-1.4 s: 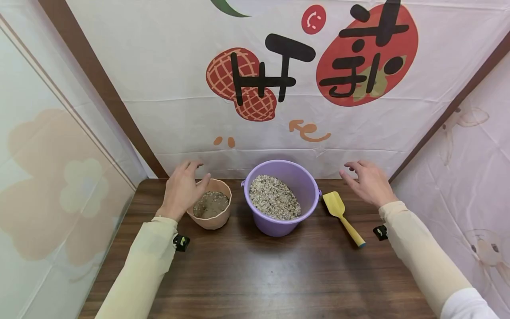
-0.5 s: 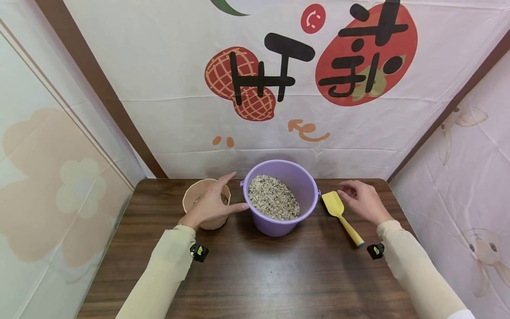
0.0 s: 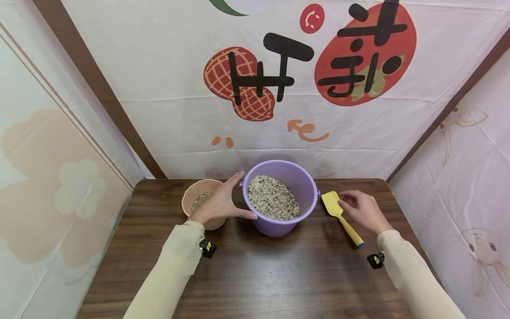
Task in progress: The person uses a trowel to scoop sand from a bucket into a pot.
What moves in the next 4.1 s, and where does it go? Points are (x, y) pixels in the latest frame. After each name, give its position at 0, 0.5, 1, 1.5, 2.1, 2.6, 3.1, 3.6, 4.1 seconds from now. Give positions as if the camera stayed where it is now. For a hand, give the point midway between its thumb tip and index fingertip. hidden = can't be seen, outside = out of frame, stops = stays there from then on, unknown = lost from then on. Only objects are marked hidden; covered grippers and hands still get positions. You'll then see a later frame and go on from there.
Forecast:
yellow plastic trowel: (339, 217) (339, 217) (339, 217) (340, 217) (340, 217) (339, 216) (341, 214) (343, 211) (347, 203)
right hand: (328, 200) (334, 209) (339, 222) (336, 230) (336, 231) (339, 227) (341, 223) (344, 217) (351, 207)

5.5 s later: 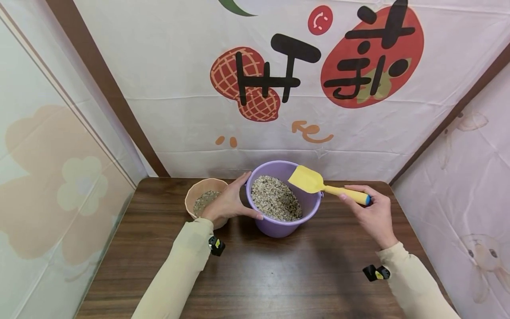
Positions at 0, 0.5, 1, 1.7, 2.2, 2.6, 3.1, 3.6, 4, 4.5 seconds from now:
yellow plastic trowel: (325, 188) (307, 190) (300, 192) (295, 194) (292, 193) (293, 192) (291, 191) stops
right hand: (333, 192) (311, 190) (302, 190) (295, 191) (294, 190) (294, 190) (292, 189) (289, 189) stops

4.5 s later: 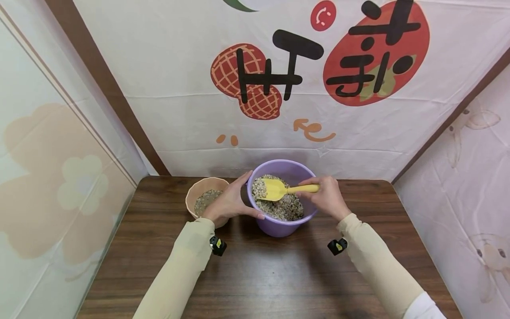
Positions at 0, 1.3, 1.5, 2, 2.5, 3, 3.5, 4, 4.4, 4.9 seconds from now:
yellow plastic trowel: (288, 190) (304, 190) (306, 191) (308, 192) (307, 193) (306, 192) (301, 190) (272, 188) (246, 187) (231, 186)
right hand: (287, 190) (306, 191) (309, 192) (310, 193) (309, 194) (309, 194) (304, 191) (275, 187) (248, 185) (231, 182)

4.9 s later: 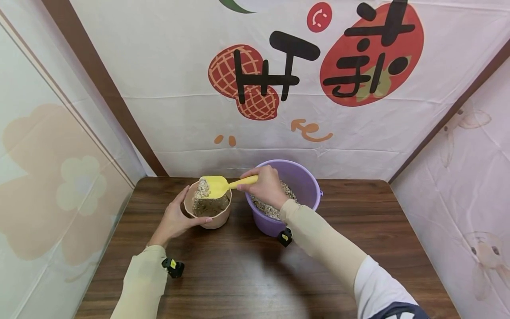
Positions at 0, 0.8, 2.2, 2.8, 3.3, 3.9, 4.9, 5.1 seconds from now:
yellow plastic trowel: (229, 186) (227, 185) (250, 181) (275, 185) (296, 189) (309, 192) stops
right hand: (229, 183) (223, 181) (250, 180) (278, 185) (298, 189) (311, 193) stops

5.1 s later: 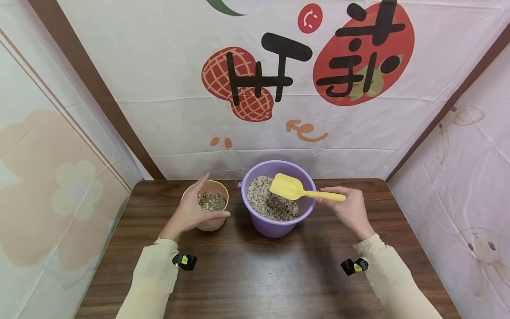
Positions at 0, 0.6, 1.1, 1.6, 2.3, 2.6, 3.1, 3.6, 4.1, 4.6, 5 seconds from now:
yellow plastic trowel: (306, 193) (306, 194) (306, 193) (304, 194) (299, 193) (296, 195) (289, 196) (286, 195) (284, 194) (284, 193) (290, 189)
left hand: (209, 192) (235, 193) (243, 194) stops
right hand: (307, 194) (307, 195) (308, 194) (306, 194) (300, 191) (295, 192) (289, 194) (285, 193) (284, 193) (285, 193) (293, 190)

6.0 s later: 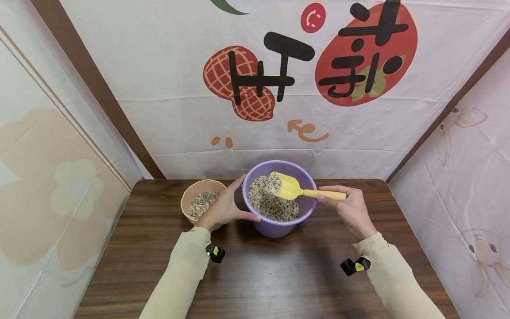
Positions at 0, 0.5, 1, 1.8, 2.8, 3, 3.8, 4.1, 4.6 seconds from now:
yellow plastic trowel: (304, 192) (304, 193) (305, 194) (303, 193) (298, 190) (288, 188) (235, 186) (226, 184) (226, 185)
left hand: (244, 194) (244, 194) (234, 190) (192, 189) (187, 203) (186, 203) unknown
right hand: (307, 192) (308, 194) (308, 194) (307, 194) (303, 190) (292, 189) (237, 185) (227, 180) (224, 180)

